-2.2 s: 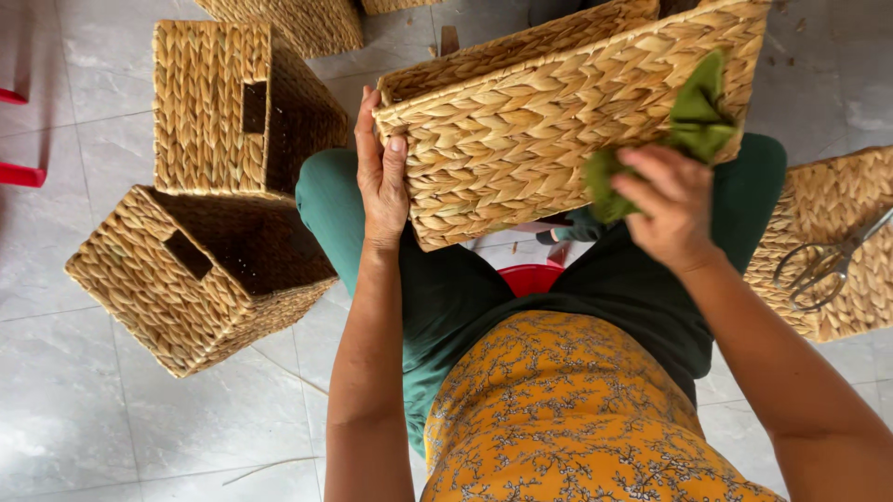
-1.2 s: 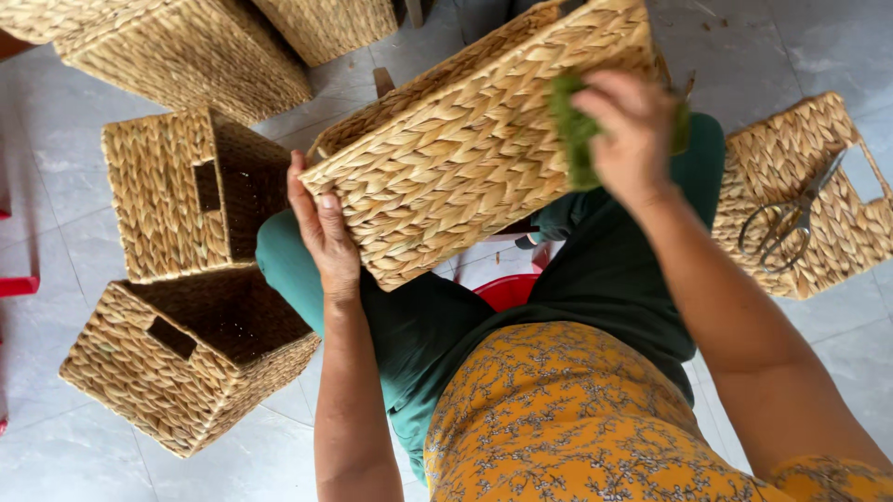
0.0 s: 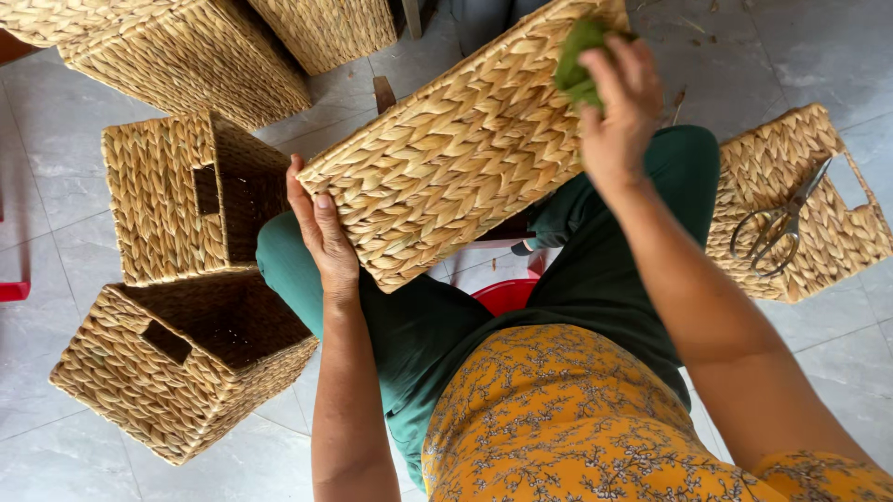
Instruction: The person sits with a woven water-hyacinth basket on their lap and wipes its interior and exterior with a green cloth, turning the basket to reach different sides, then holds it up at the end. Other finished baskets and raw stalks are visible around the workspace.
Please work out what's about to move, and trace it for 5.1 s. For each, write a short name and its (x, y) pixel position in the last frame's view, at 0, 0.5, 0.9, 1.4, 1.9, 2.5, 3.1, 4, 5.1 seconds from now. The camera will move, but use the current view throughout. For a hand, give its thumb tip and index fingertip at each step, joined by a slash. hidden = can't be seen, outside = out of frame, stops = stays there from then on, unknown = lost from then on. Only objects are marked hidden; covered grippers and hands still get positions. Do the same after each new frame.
rectangular woven basket: (467, 139) (490, 132) (475, 132) (487, 124) (467, 134) (486, 134) (479, 132) (469, 132) (553, 97)
green cloth: (589, 63) (418, 235) (629, 93) (425, 203) (588, 40) (473, 126) (485, 164) (616, 88) (758, 150)
left hand: (323, 197)/(298, 162) (315, 197)/(295, 161) (322, 195)/(298, 160) (315, 197)/(293, 161) (316, 194)/(294, 159) (314, 198)/(296, 164) (307, 195)/(294, 161) (304, 191)/(269, 154) outside
right hand: (586, 97)/(579, 64) (419, 297)/(388, 294) (609, 135)/(592, 119) (401, 252)/(366, 244) (598, 65)/(578, 33) (433, 174)/(403, 176) (437, 239)/(409, 232) (636, 110)/(643, 74) (809, 136)/(799, 102)

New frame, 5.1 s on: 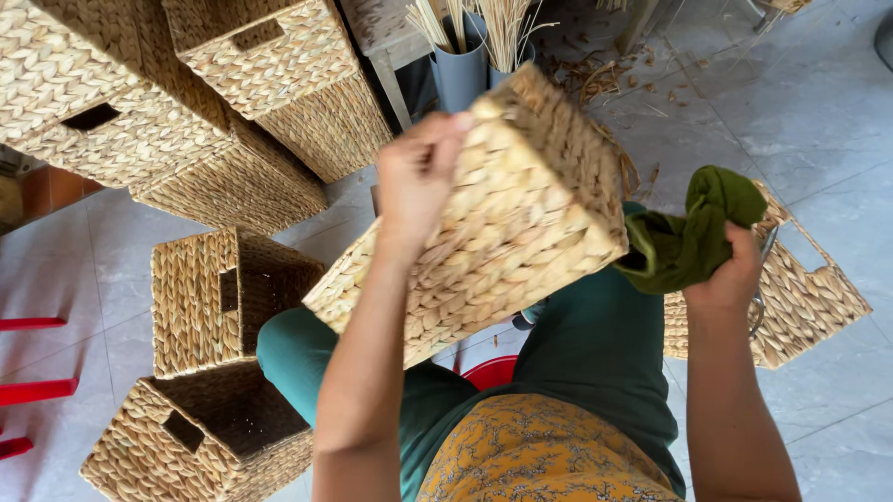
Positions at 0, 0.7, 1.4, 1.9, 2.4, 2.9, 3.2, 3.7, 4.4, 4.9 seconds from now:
rectangular woven basket: (481, 216) (451, 276) (453, 275) (442, 279) (459, 273) (446, 280) (455, 277) stops
green cloth: (691, 234) (650, 267) (388, 369) (512, 238) (413, 388) (530, 284) (391, 362) (511, 209) (496, 233) (516, 285)
left hand: (464, 132)/(470, 145) (298, 269)/(313, 298) (294, 288)/(314, 313) (292, 279)/(310, 308) (293, 295)/(323, 310) (298, 288)/(328, 304) (294, 294)/(328, 301) (309, 277)/(331, 298) (306, 279)/(335, 297) (297, 281)/(325, 306)
right hand: (728, 221)/(716, 193) (687, 247)/(681, 219) (369, 443)/(328, 430) (519, 267)/(494, 256) (422, 468)/(378, 462) (514, 306)/(503, 289) (382, 424)/(338, 423) (516, 220)/(493, 207) (471, 272)/(434, 273) (458, 375)/(431, 376)

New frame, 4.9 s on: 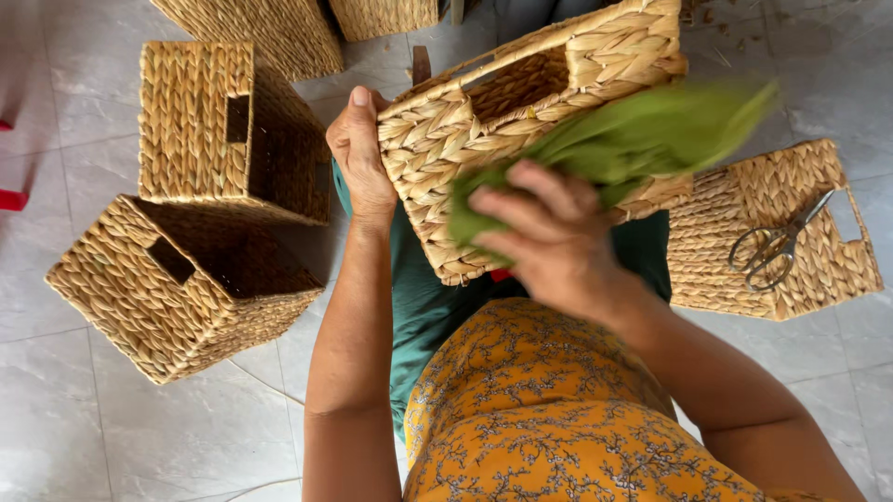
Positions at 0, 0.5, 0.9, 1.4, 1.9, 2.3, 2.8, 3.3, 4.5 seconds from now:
green cloth: (607, 156) (611, 174) (619, 168) (498, 211) (620, 139) (454, 208) (626, 111) (454, 236) (622, 90)
right hand: (507, 245)/(483, 238) (567, 239)/(552, 235) (545, 235)/(537, 221) (482, 262)/(459, 261) (575, 183)/(561, 162) (425, 268)/(406, 264) (619, 142)/(598, 128) (448, 305)/(434, 301) (559, 120)/(529, 113)

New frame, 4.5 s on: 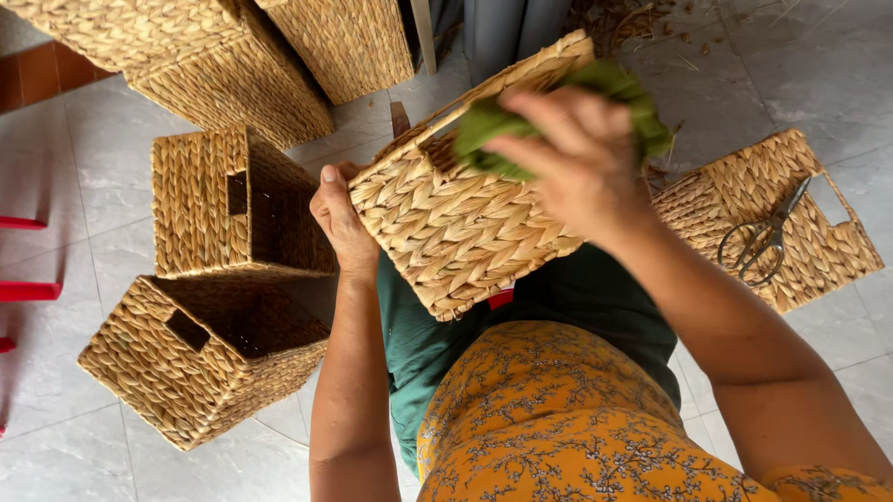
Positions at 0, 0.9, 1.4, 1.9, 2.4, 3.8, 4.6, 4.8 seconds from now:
rectangular woven basket: (495, 179) (490, 182) (474, 194) (471, 186) (435, 135) (479, 137) stops
green cloth: (565, 123) (609, 128) (607, 157) (603, 162) (630, 132) (361, 176) (477, 123) (403, 155)
left hand: (327, 170)/(368, 190) (331, 168)/(371, 185) (525, 108)/(517, 81) (528, 78)/(501, 91) (362, 84)/(369, 107) (318, 123)/(338, 136) stops
right hand: (516, 156)/(485, 155) (592, 158)/(585, 140) (596, 178)/(600, 151) (605, 184)/(600, 156) (657, 108)/(654, 96) (384, 228)/(344, 203) (462, 178)/(435, 145) (397, 208)/(360, 184)

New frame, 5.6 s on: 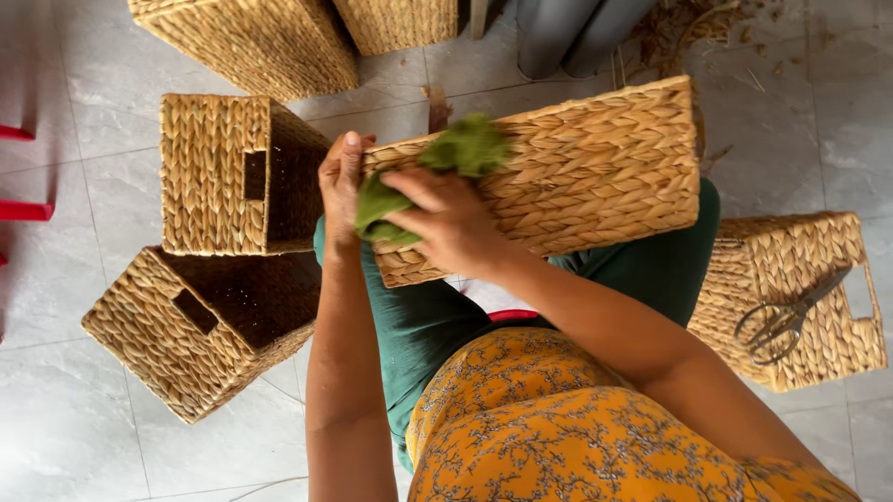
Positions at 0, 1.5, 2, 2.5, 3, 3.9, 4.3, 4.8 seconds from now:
green cloth: (430, 174) (639, 192) (413, 232) (636, 169) (429, 190) (517, 130) (486, 153) (614, 141)
right hand: (422, 230)/(403, 207) (663, 221)/(661, 196) (409, 327)/(390, 299) (621, 209)/(623, 186) (390, 261)/(372, 226) (450, 194)/(434, 169) (488, 173)/(473, 154) (552, 195)/(551, 172)

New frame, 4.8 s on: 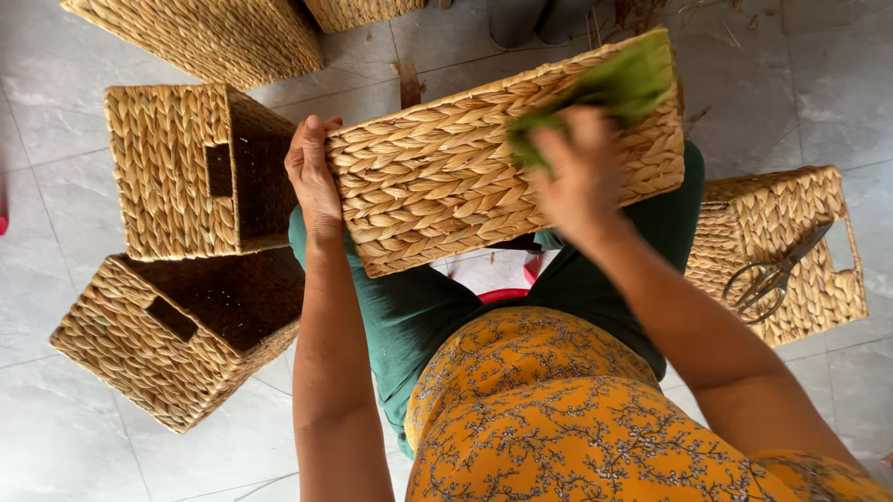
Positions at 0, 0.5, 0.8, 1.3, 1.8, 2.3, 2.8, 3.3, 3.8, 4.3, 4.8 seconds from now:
rectangular woven basket: (505, 153) (502, 157) (503, 153) (507, 152) (508, 150) (511, 151) (516, 148) (525, 141) (524, 129) stops
green cloth: (600, 100) (397, 211) (622, 170) (440, 212) (481, 222) (527, 137) (489, 150) (441, 195) (577, 106) (415, 172) (656, 87)
left hand: (309, 122)/(338, 132) (298, 128)/(328, 135) (306, 129)/(336, 137) (306, 125)/(335, 132) (309, 120)/(342, 130) (310, 123)/(342, 131) (316, 116)/(347, 125) (325, 95)/(352, 107) (326, 83)/(355, 101) (319, 85)/(353, 99) (328, 87)/(360, 101)
right hand: (539, 163)/(536, 138) (430, 274)/(409, 257) (631, 191)/(631, 165) (439, 285)/(426, 272) (485, 199)/(467, 178) (500, 185)/(510, 129) (487, 186)/(476, 169) (472, 196)/(438, 189) (578, 131)/(570, 123) (435, 216)/(397, 206) (648, 118)/(626, 102)

